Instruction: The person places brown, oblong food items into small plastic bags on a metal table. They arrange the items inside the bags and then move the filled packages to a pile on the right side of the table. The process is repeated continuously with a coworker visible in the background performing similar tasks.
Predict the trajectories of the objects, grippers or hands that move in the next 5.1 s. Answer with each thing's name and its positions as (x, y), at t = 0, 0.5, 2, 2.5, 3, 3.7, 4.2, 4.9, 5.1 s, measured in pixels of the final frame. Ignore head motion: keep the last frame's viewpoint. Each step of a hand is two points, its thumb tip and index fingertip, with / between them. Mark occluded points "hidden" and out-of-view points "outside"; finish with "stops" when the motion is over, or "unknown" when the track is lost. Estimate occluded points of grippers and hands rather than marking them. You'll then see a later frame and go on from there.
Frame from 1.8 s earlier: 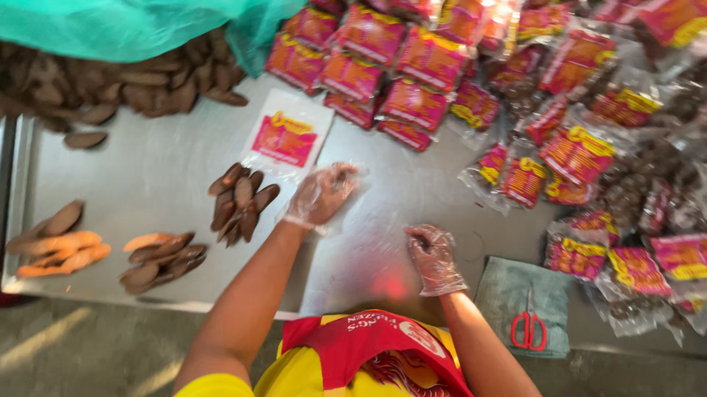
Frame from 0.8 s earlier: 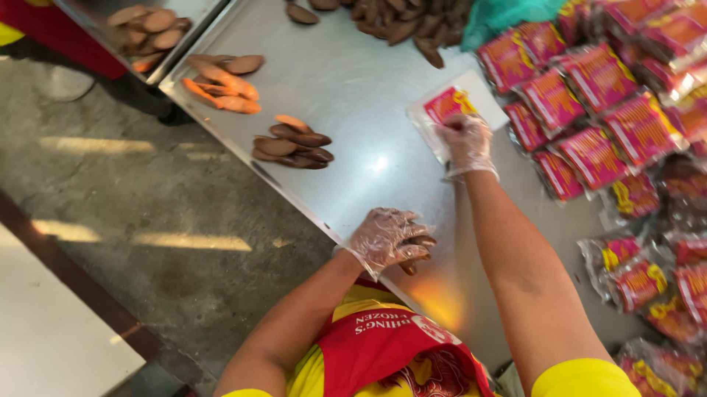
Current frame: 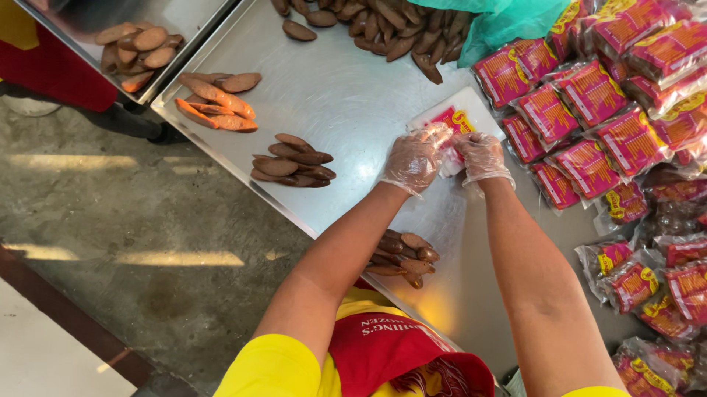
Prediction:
clear plastic bag with pink label: (453, 131) (449, 132) (468, 278) (473, 318) (461, 339) (474, 309) (483, 300) (486, 310) (486, 306)
left hand: (441, 154)/(446, 132) (426, 173)/(433, 144) (452, 271)/(450, 271) (490, 341)/(503, 306) (474, 326)/(490, 317) (473, 278)/(485, 273) (461, 275)/(481, 269) (378, 300)/(386, 291) (400, 309)/(398, 298)
right hand: (453, 140)/(455, 143) (446, 147)/(449, 146) (498, 298)/(489, 285) (463, 311)/(471, 315) (466, 306)/(465, 308) (491, 312)/(488, 310) (484, 292)/(486, 281) (467, 313)/(475, 297) (465, 297)/(473, 294)

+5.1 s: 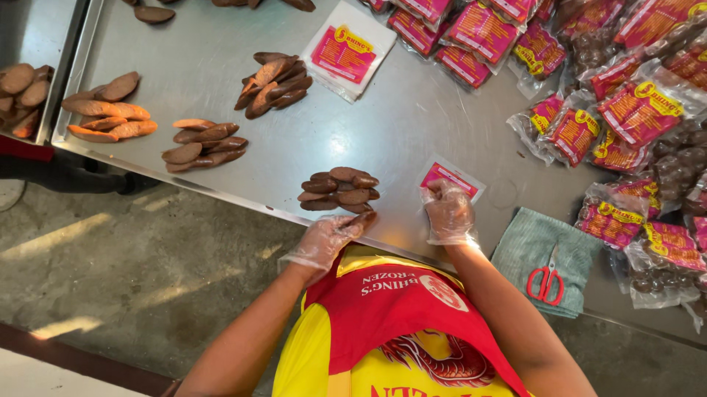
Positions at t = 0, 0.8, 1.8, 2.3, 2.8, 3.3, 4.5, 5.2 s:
clear plastic bag with pink label: (447, 193) (438, 191) (426, 190) (427, 195) (420, 190) (423, 186) (435, 196) (423, 195)
brown oblong food slice: (361, 222) (405, 222) hidden hidden hidden hidden hidden hidden
brown oblong food slice: (356, 206) (356, 206) (356, 206) (356, 206) (358, 199) (381, 203) hidden hidden
brown oblong food slice: hidden hidden hidden hidden hidden (354, 195) (360, 213) (407, 214)
left hand: (359, 230)/(357, 222) (387, 222)/(390, 224) (396, 192)/(403, 179) (342, 203)/(346, 188) (350, 194)/(344, 182) (368, 211)/(372, 211) (349, 237)/(354, 209) (392, 222)/(394, 223)
right hand: (423, 193)/(431, 187) (421, 206)/(418, 185) (419, 208)/(410, 178) (422, 206)/(420, 188) (418, 203)/(415, 187) (418, 200)/(415, 181) (433, 217)/(440, 182) (425, 228)/(427, 194)

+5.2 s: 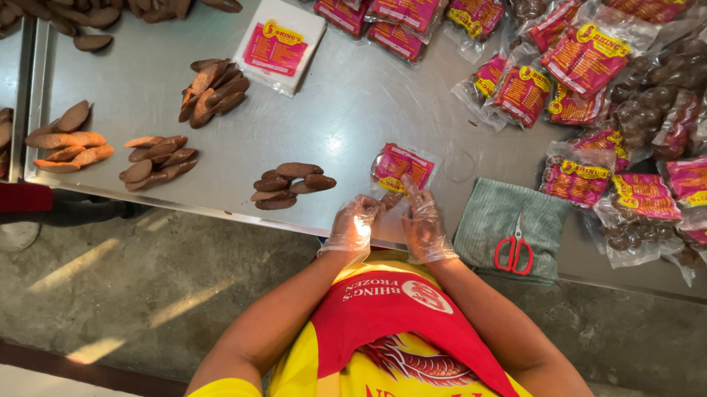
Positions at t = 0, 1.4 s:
clear plastic bag with pink label: (401, 178) (402, 197)
brown oblong food slice: (275, 203) (306, 212)
left hand: (378, 210)/(380, 211) (304, 201)/(308, 206)
right hand: (409, 211)/(404, 176) (417, 199)/(410, 194)

